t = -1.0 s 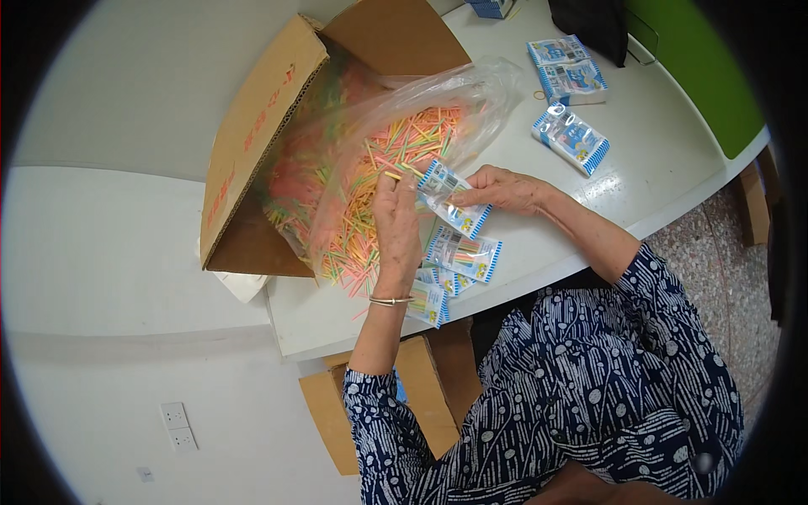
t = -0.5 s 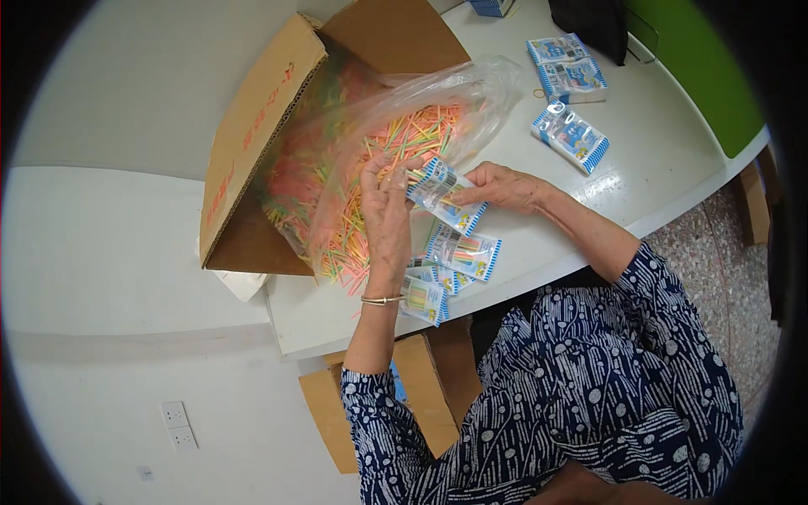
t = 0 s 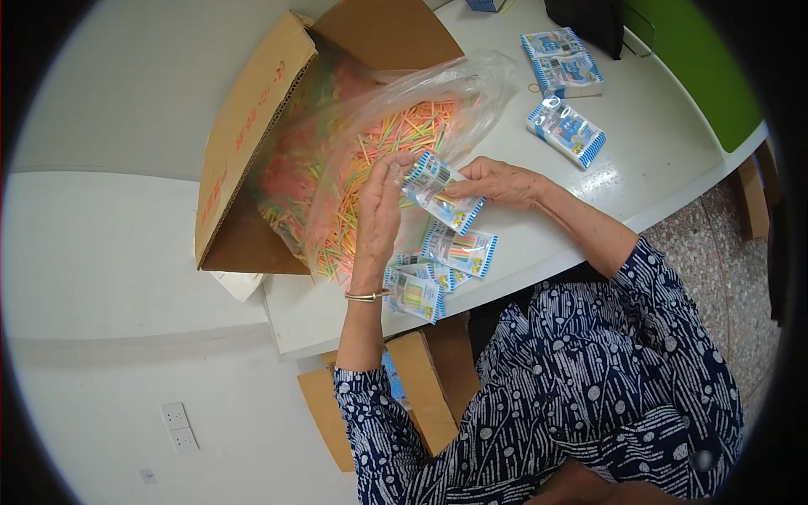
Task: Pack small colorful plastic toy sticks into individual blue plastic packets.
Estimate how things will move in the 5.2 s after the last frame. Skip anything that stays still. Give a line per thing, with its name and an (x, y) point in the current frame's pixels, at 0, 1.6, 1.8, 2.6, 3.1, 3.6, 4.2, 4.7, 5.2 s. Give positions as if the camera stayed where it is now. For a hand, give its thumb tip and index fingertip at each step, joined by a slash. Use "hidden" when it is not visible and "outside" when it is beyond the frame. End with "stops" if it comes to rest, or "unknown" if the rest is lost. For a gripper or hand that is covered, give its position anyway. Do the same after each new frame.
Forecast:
blue plastic packet: (443, 192) (454, 238) (465, 240) stops
small bunch of colorful sticks: (441, 198) (459, 240) (468, 241) stops
blue plastic packet: (566, 131) (566, 131) (566, 131) (566, 131) (551, 127) (550, 126) (546, 117) (502, 123) (445, 120)
left hand: (397, 164)/(414, 157) (453, 234)/(435, 207) (408, 223)/(385, 199) (373, 201)/(371, 185) (371, 204)/(369, 190) (415, 142)/(403, 123) (400, 141)/(398, 131) (389, 128)/(402, 137) (373, 134)/(389, 133)
right hand: (448, 193)/(438, 203) (491, 189)/(503, 168) (548, 130)/(561, 109) (565, 110)/(575, 103) (563, 109)/(573, 106) (555, 119)/(565, 109) (551, 106)/(556, 94) (500, 113)/(504, 100) (447, 112)/(439, 115)

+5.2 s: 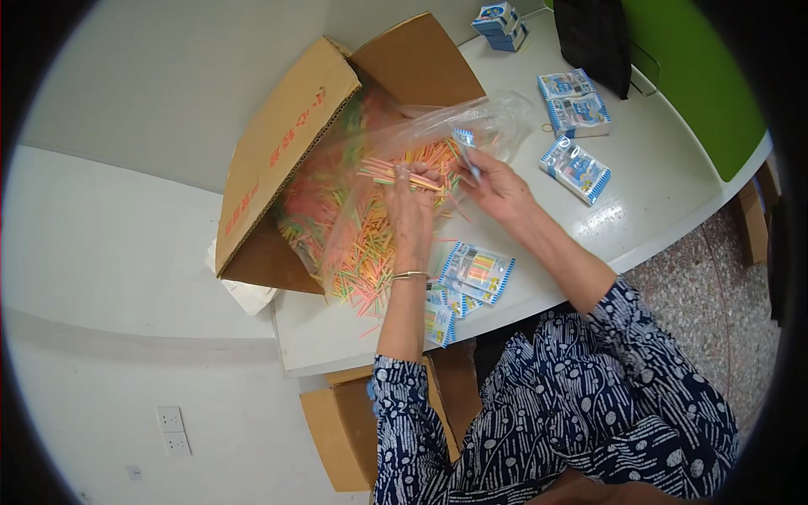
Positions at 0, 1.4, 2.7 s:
blue plastic packet: (468, 157) (457, 197) (475, 220)
bunch of mostly pink sticks: (399, 175) (371, 173) (426, 186)
left hand: (400, 165)/(415, 165) (371, 159)/(386, 153) (441, 188)/(448, 168)
right hand: (469, 148)/(461, 150) (456, 184)/(454, 182) (469, 208)/(462, 210)

